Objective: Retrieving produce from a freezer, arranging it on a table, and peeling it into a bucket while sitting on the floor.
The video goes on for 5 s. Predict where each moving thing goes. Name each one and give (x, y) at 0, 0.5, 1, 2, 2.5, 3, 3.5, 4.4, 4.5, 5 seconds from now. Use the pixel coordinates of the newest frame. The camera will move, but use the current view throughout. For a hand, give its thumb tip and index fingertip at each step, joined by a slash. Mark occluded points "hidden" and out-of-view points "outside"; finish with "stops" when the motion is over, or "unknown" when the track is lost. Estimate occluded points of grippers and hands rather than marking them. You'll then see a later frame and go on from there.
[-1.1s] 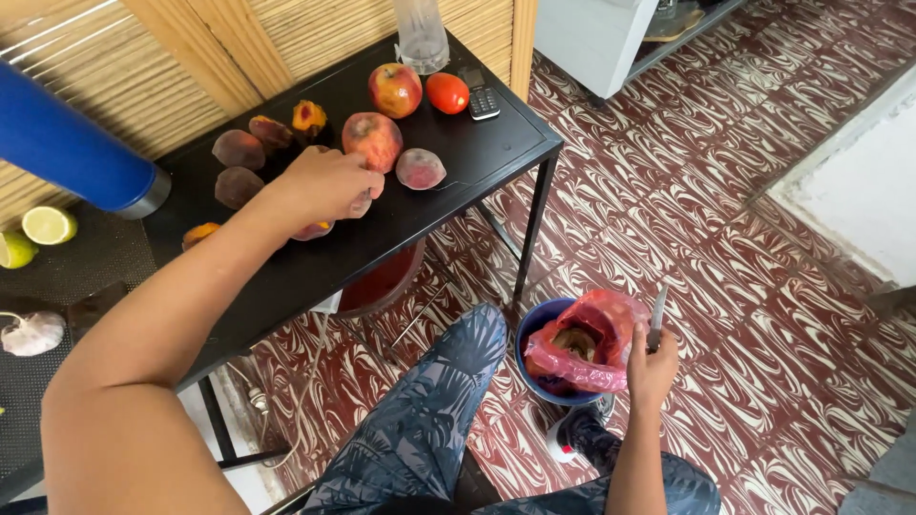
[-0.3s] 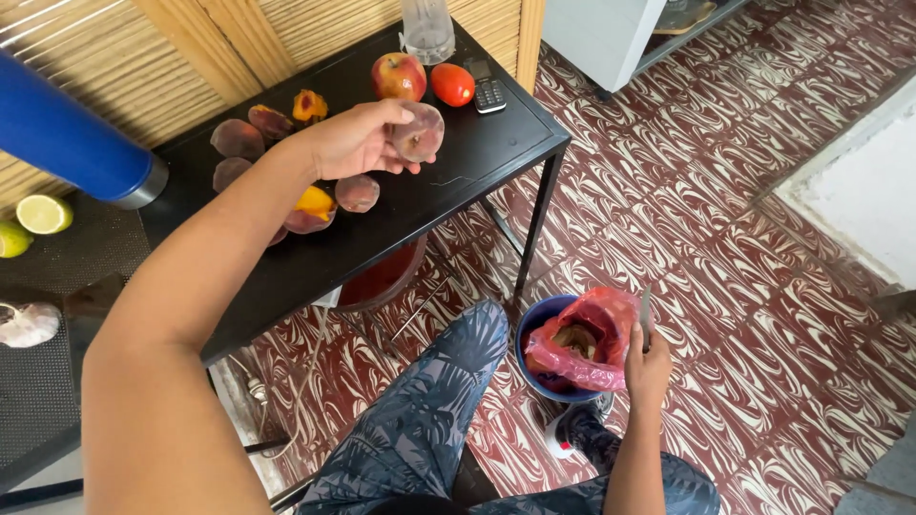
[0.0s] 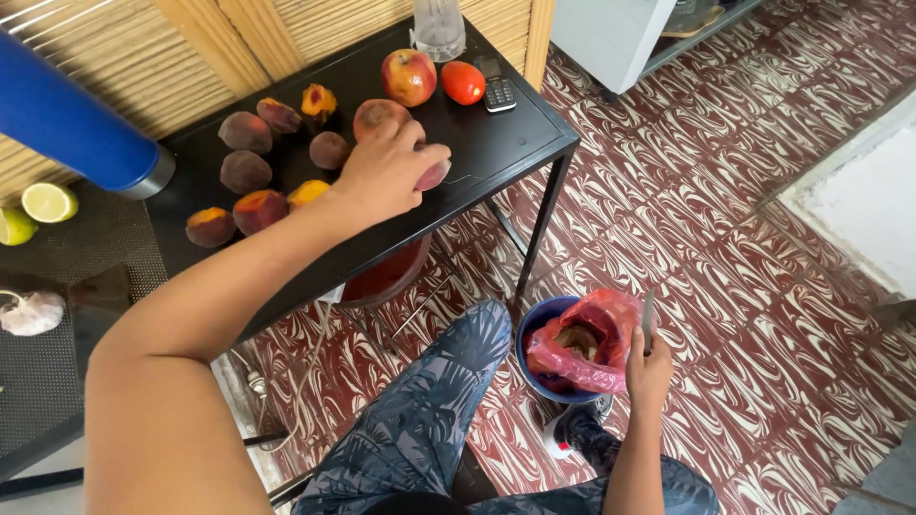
red tomato: (462, 82) (478, 79) (479, 85) (595, 313) (613, 320) (614, 315) (602, 319) (591, 314) stops
wooden-handled knife: (647, 328) (643, 326) (644, 325) (609, 332) (615, 325) (603, 314) (594, 319) (609, 345) (614, 346) (630, 347)
pale pink peach: (431, 172) (397, 180) stops
left hand: (417, 193)/(440, 157) (463, 106)/(482, 80) (489, 74)/(480, 59) (597, 293)/(606, 303) (619, 305)/(621, 315) (611, 298)/(612, 308) (590, 305)/(588, 306) (576, 311)/(577, 301) stops
right hand: (635, 329)/(641, 337) (634, 327)/(631, 335) (633, 325)/(634, 327) (563, 351)/(599, 352) (567, 331)/(612, 340) (574, 332)/(594, 343) (586, 338)/(564, 355) (620, 340)/(596, 370) (629, 345)/(600, 372) (653, 348)/(619, 374)

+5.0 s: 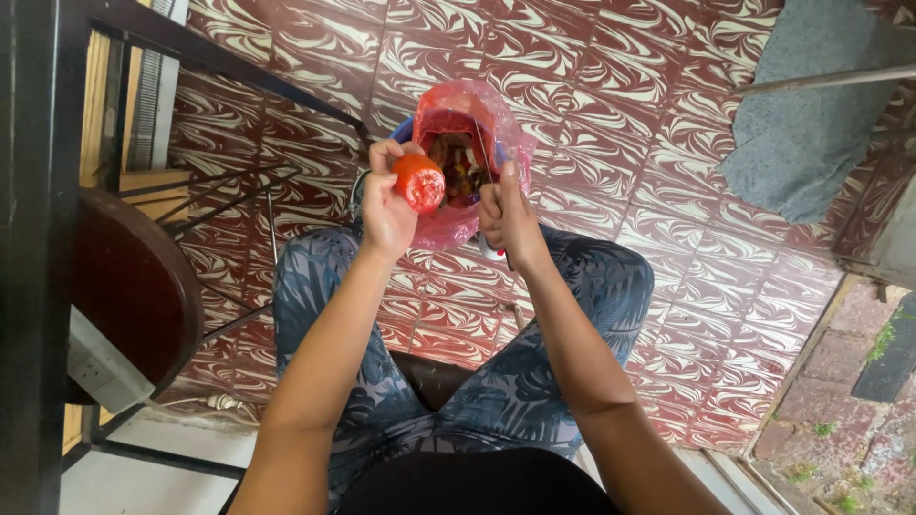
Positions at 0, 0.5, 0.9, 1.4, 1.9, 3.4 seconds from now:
red tomato: (418, 182) (416, 170) (331, 277) outside outside outside
wooden-handled knife: (488, 169) (497, 144) (482, 123) (84, 187) outside outside
left hand: (398, 172)/(398, 152) (397, 161)/(414, 135) (390, 281)/(330, 197) outside outside (217, 412)/(207, 372)
right hand: (511, 159)/(494, 210) (493, 173)/(502, 156) (470, 150)/(484, 160) (239, 241)/(135, 167) (41, 118)/outside (293, 49)/outside

